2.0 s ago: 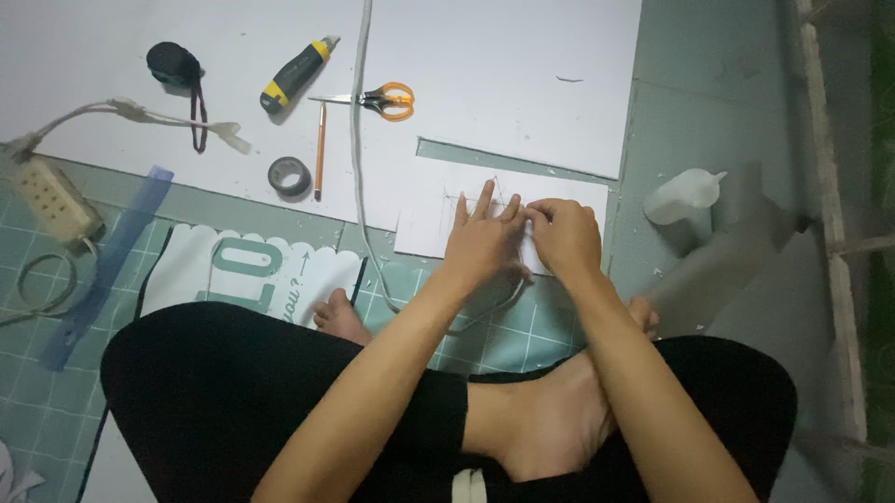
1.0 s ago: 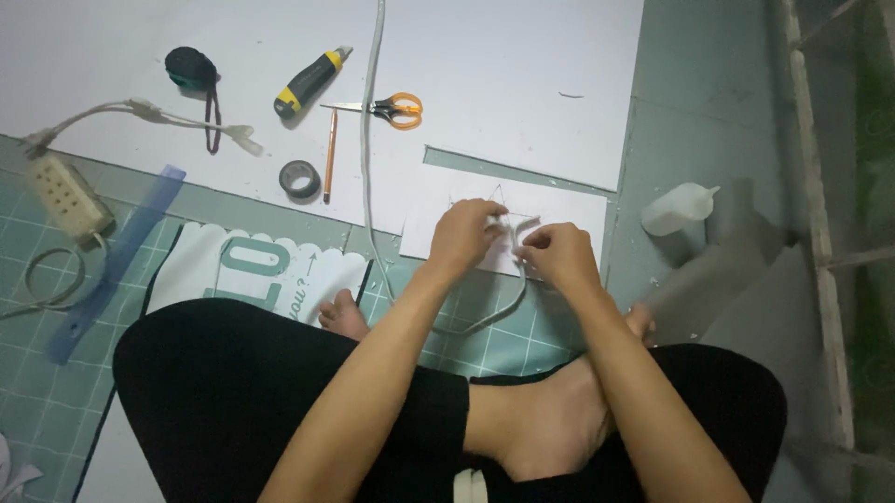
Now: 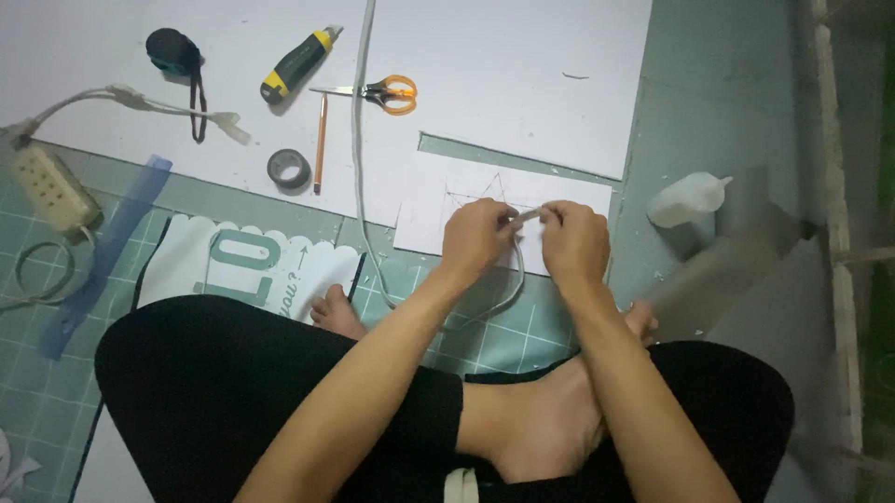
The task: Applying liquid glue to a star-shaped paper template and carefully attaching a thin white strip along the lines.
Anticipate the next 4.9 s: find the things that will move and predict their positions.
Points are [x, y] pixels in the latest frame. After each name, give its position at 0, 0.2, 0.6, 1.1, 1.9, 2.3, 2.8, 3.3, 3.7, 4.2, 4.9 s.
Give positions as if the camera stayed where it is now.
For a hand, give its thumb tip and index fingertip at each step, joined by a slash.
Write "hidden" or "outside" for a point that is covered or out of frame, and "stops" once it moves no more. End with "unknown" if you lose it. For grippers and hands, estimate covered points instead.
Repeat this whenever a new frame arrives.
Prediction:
left hand: [512, 225]/[515, 216] [511, 226]/[515, 217] [510, 230]/[516, 223] [516, 249]/[514, 222] [531, 267]/[531, 219] [533, 275]/[527, 228] [530, 245]/[535, 207] [531, 253]/[534, 212] [529, 256]/[516, 196] [519, 253]/[516, 198] [522, 205]/[503, 178]
right hand: [550, 219]/[545, 212] [542, 234]/[524, 216] [535, 237]/[526, 224] [529, 249]/[530, 211] [577, 231]/[575, 232] [575, 221]/[575, 229] [565, 220]/[551, 217] [554, 205]/[543, 211] [549, 226]/[536, 192] [516, 257]/[526, 205] [779, 202]/[807, 206]

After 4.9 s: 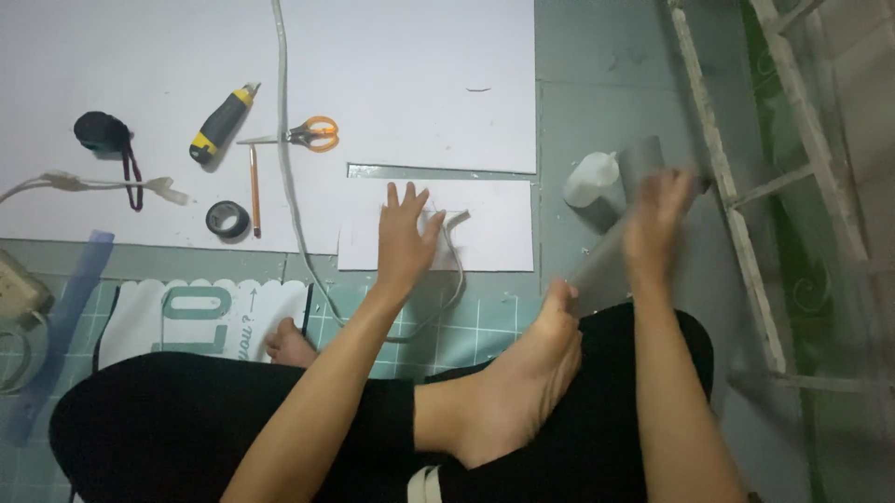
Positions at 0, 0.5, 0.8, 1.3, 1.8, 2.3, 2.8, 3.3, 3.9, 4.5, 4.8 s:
white plastic glue bottle: [592, 179] [586, 182] [581, 183] [520, 165] [374, 233] [310, 219] [317, 223] [327, 227] [358, 245] [365, 268] [369, 275]
long thin white strip: [306, 260] [301, 261] [300, 260] [314, 261] [278, 260] stops
left hand: [446, 213]/[427, 192] [442, 241]/[448, 215] [460, 257]/[452, 216] [463, 259]/[459, 213] [404, 267]/[379, 193] [345, 246]/[304, 198] [351, 249]/[308, 201] [352, 251]/[292, 196] [368, 272]/[348, 226] [362, 294]/[359, 243] [366, 302]/[361, 250]
right hand: [651, 172]/[684, 173] [565, 192]/[606, 175] [561, 183]/[607, 172] [497, 176]/[536, 144] [379, 262]/[394, 185] [442, 265]/[438, 217] [433, 263]/[434, 219] [435, 257]/[440, 219] [438, 261]/[442, 217] [465, 212]/[469, 194] [469, 204]/[469, 195]

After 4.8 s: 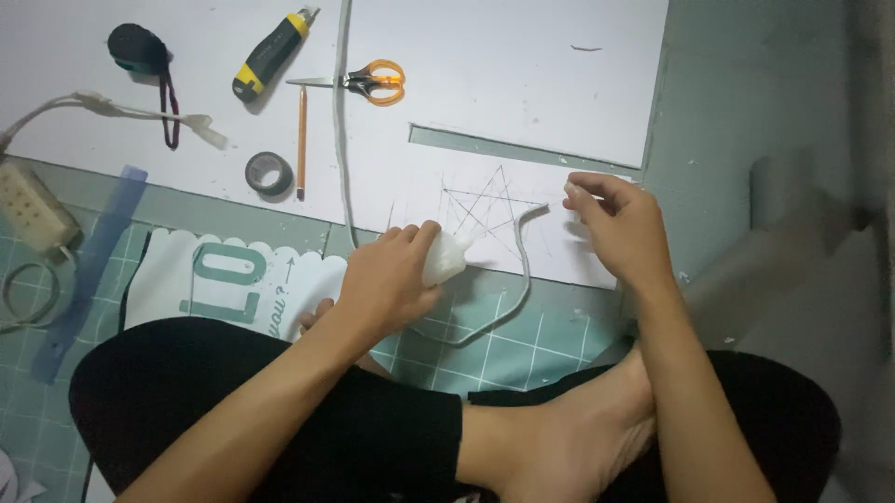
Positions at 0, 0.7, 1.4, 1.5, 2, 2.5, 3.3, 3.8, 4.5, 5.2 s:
white plastic glue bottle: [442, 258] [447, 260] [450, 262] [450, 261] [450, 262] [449, 262] [450, 262] [456, 269] stops
left hand: [435, 288]/[436, 229] [442, 292]/[442, 232] [448, 288]/[445, 230] [447, 288]/[445, 232] [449, 289]/[445, 235] [449, 288]/[444, 233] [450, 286]/[446, 232] [450, 295]/[453, 241] stops

